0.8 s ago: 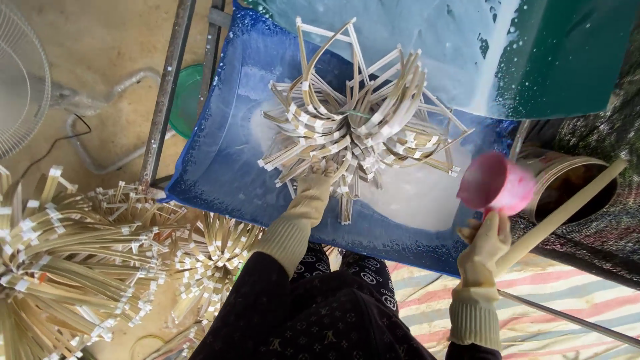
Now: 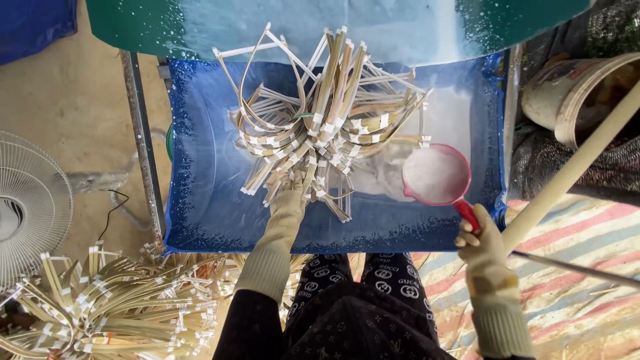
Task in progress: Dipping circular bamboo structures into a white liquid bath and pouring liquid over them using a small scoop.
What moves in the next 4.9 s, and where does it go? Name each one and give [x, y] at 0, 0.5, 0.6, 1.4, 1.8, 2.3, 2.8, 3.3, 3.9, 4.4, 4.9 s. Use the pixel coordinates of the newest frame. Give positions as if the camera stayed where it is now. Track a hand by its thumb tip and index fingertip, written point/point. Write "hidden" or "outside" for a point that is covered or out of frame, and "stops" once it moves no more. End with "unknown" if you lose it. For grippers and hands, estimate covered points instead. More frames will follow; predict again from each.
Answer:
bundle of bamboo strip frames: [318, 128] [309, 128] [304, 127] [310, 126] [317, 126] [317, 113] [313, 121] [330, 128] [313, 120] [318, 125] [314, 132]
pink plastic scoop: [438, 176] [419, 138] [413, 118] [445, 148] [424, 188] [332, 148] [343, 137] [451, 191] [417, 166] [355, 156] [363, 85]
left hand: [302, 199]/[295, 170] [301, 196]/[293, 166] [299, 197]/[292, 166] [298, 202]/[289, 173] [301, 194]/[297, 169] [313, 199]/[305, 173] [297, 195]/[301, 199] [301, 211]/[298, 209] [290, 212]/[286, 210] [296, 209]/[292, 209] [298, 200]/[294, 194]
right hand: [478, 204]/[471, 217] [431, 185]/[438, 165] [423, 178]/[436, 152] [440, 166]/[443, 164] [466, 220]/[464, 243] [368, 179]/[358, 175] [363, 181]/[373, 163] [463, 213]/[464, 206] [451, 184]/[448, 198] [401, 190]/[384, 192] [393, 116]/[380, 118]

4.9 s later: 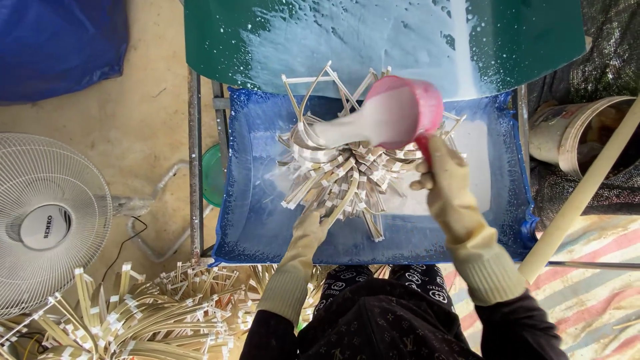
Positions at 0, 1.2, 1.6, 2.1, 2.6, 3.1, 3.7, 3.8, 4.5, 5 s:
bundle of bamboo strip frames: [345, 155] [350, 149] [349, 147] [347, 148] [344, 142] [358, 134] [357, 135] [356, 132] [354, 121] [358, 127]
pink plastic scoop: [403, 113] [472, 170] [501, 152] [459, 64] [476, 54] [487, 155] [467, 182] [464, 177] [410, 159] [464, 189]
left hand: [329, 217]/[324, 212] [351, 181]/[339, 144] [352, 179]/[340, 148] [352, 170]/[345, 157] [347, 164]/[341, 150] [354, 163]/[346, 150] [348, 159]/[338, 147] [346, 159]/[340, 147] [348, 152]/[347, 140] [360, 164]/[344, 157]
right hand: [430, 139]/[417, 140] [472, 190]/[473, 191] [537, 188]/[517, 185] [493, 92]/[472, 105] [493, 110]/[494, 90] [475, 175]/[486, 172] [508, 225]/[484, 218] [505, 223]/[479, 211] [428, 209]/[432, 190] [451, 225]/[468, 210]

